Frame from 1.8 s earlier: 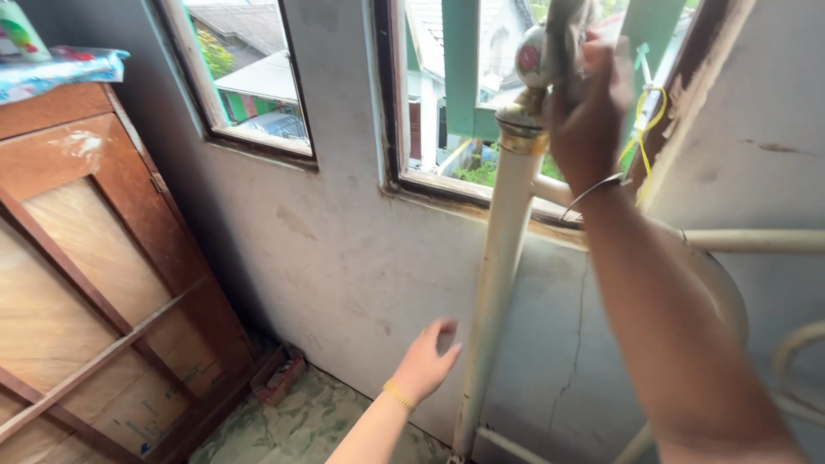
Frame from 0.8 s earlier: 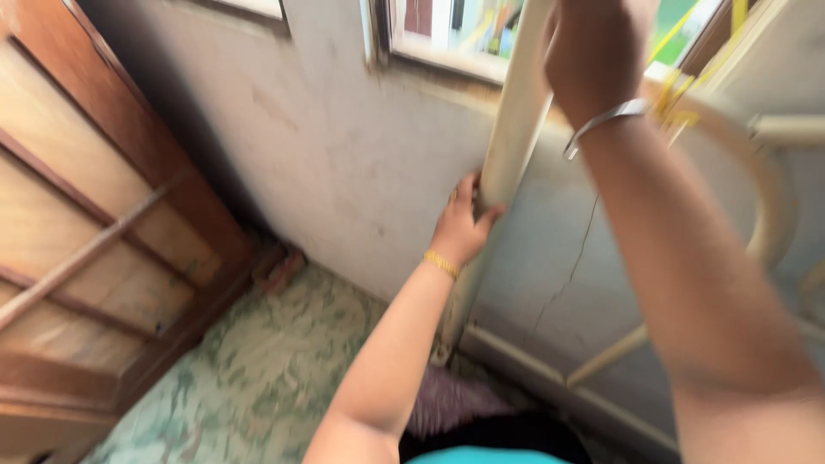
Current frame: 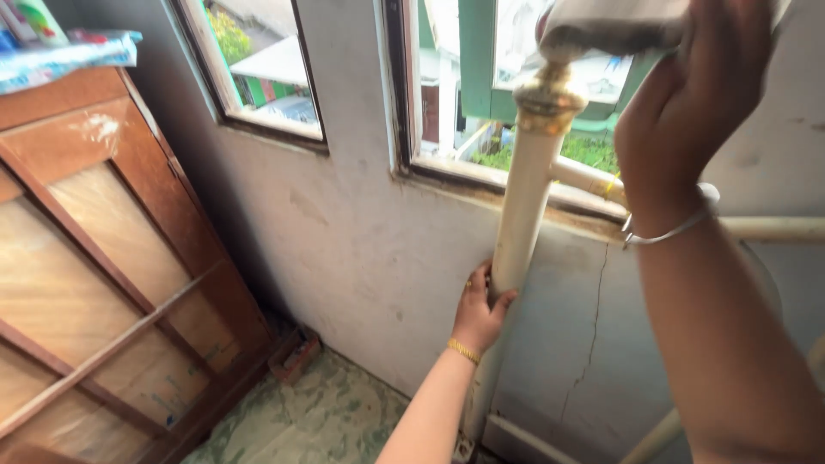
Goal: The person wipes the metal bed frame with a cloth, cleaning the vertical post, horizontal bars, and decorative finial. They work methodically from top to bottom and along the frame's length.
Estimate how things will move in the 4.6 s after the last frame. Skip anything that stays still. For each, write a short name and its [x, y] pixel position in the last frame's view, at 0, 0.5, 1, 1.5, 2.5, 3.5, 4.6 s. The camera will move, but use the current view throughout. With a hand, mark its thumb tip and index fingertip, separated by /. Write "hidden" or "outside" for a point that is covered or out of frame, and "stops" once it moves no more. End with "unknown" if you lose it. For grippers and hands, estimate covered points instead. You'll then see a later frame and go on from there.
grey-beige cleaning cloth: [619, 28] outside [544, 9] outside [541, 72] [523, 243] [535, 213]
right hand: [682, 59]/[651, 6] [554, 25]/[558, 15] outside/[535, 22] [545, 15]/[544, 3] [522, 107]/[534, 67] [510, 261]/[494, 241] [514, 231]/[554, 203]

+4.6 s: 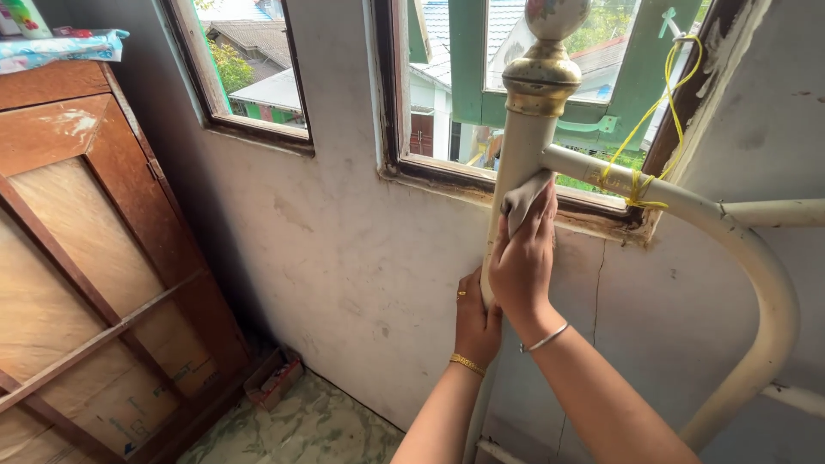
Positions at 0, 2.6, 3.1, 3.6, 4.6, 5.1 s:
grey-beige cleaning cloth: [525, 201] [509, 232] [476, 285] [480, 230] [480, 183] [500, 172]
right hand: [503, 221]/[544, 189] [488, 260]/[496, 226] [480, 325]/[475, 295] [770, 321]/[779, 292] [692, 247]/[729, 247] unknown

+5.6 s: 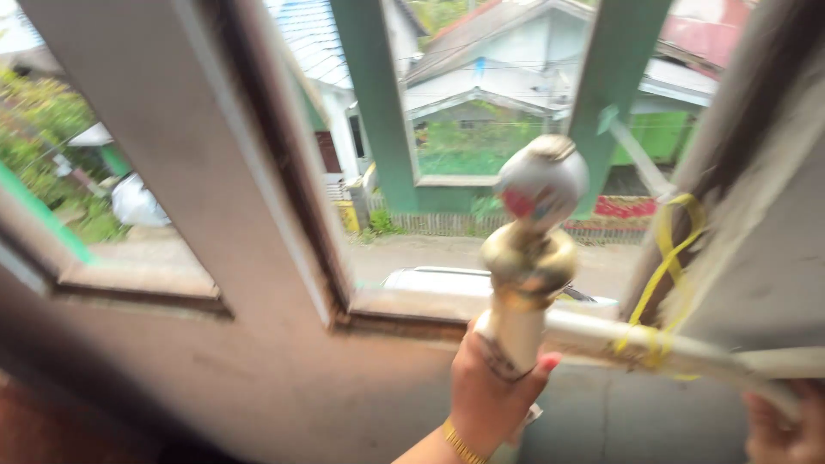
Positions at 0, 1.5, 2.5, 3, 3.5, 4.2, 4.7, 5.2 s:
grey-beige cleaning cloth: [500, 358] [500, 346] [493, 339] [515, 326] [526, 324] [494, 359] [516, 351] [506, 340]
left hand: [552, 361]/[502, 334] [556, 349]/[500, 311] [455, 261]/[537, 262] [458, 267]/[497, 279] [533, 352]/[493, 307] [474, 296]/[523, 296] [564, 330]/[512, 270] [553, 319]/[511, 268]

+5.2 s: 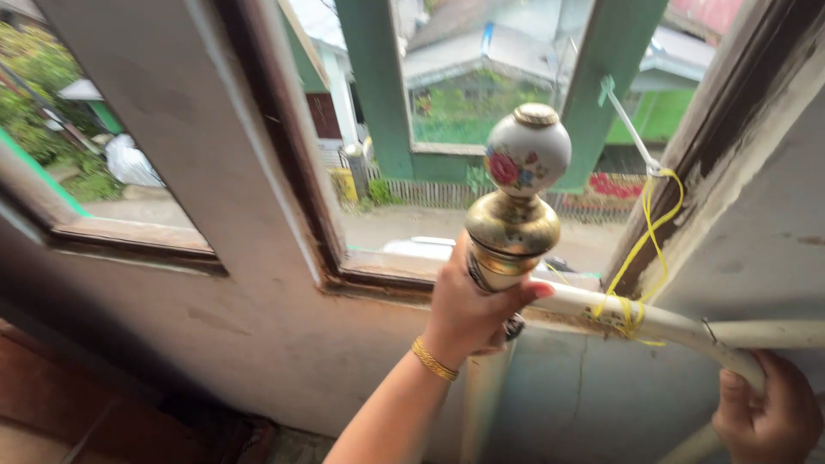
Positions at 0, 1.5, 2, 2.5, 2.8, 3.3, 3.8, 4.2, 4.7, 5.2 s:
grey-beige cleaning cloth: [496, 309] [504, 321] [482, 324] [487, 338] [464, 301] [507, 232] [506, 231] [519, 245] [481, 247] [471, 243]
left hand: [543, 291]/[506, 241] [540, 290]/[494, 250] [533, 290]/[516, 259] [526, 331]/[480, 311] [439, 304]/[448, 290] [549, 243]/[466, 212] [501, 248]/[495, 224] [536, 256]/[543, 239] [648, 241]/[588, 244] [506, 260]/[460, 225]
right hand: [731, 373]/[753, 349] [718, 364]/[735, 332] [719, 361]/[734, 334] [719, 360]/[734, 334] [719, 363]/[734, 335] [711, 360]/[728, 332] stops

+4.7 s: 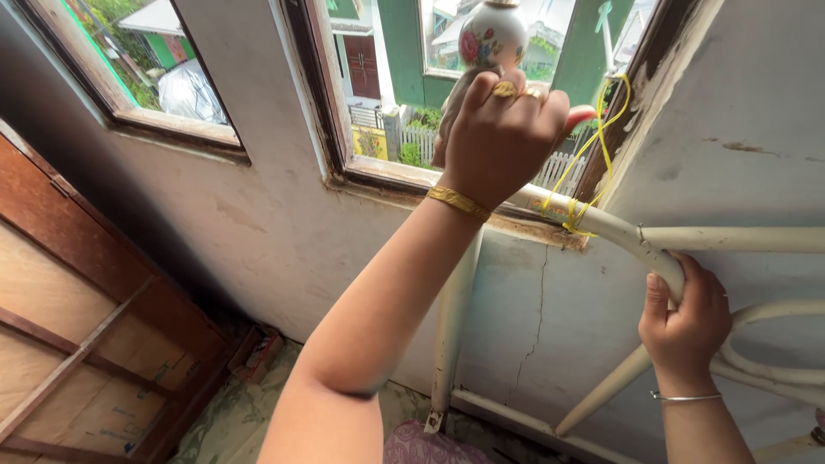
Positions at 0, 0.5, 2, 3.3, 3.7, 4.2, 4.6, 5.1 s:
grey-beige cleaning cloth: [454, 113] [450, 119] [453, 207] [467, 187] [468, 218] [463, 230] [477, 243] [456, 285]
left hand: [590, 115]/[542, 118] [473, 127]/[447, 109] [440, 166]/[461, 183] [475, 206]/[442, 167] [492, 224]/[438, 189] [492, 235]/[437, 199] [501, 225]/[441, 193] [484, 284]/[436, 254]

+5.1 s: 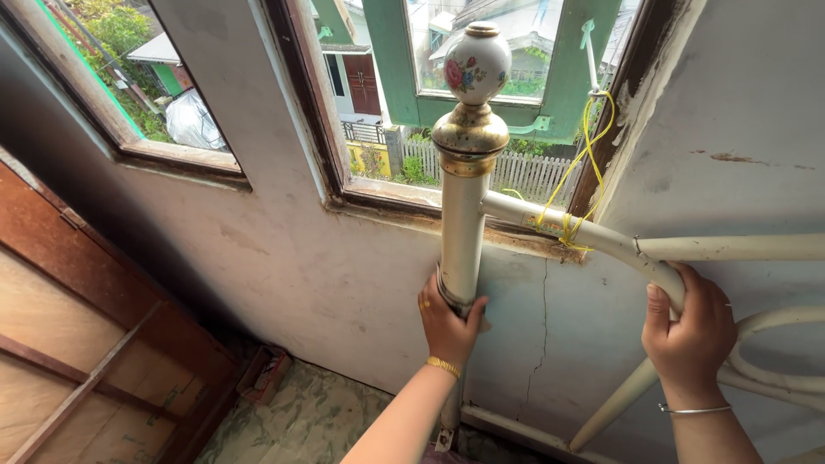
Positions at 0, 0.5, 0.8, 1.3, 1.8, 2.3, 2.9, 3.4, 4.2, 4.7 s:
grey-beige cleaning cloth: [456, 302] [490, 241] [515, 220] [520, 209] [534, 204] [543, 233] [531, 202] [539, 207] [545, 213] [561, 226]
left hand: [484, 300]/[435, 272] [514, 253]/[485, 213] [555, 260]/[535, 213] [532, 235]/[550, 195] [561, 225]/[551, 206] [567, 199]/[553, 215] [571, 243]/[568, 209] [541, 200]/[550, 210] [550, 190]/[547, 210] [538, 234]/[538, 225]

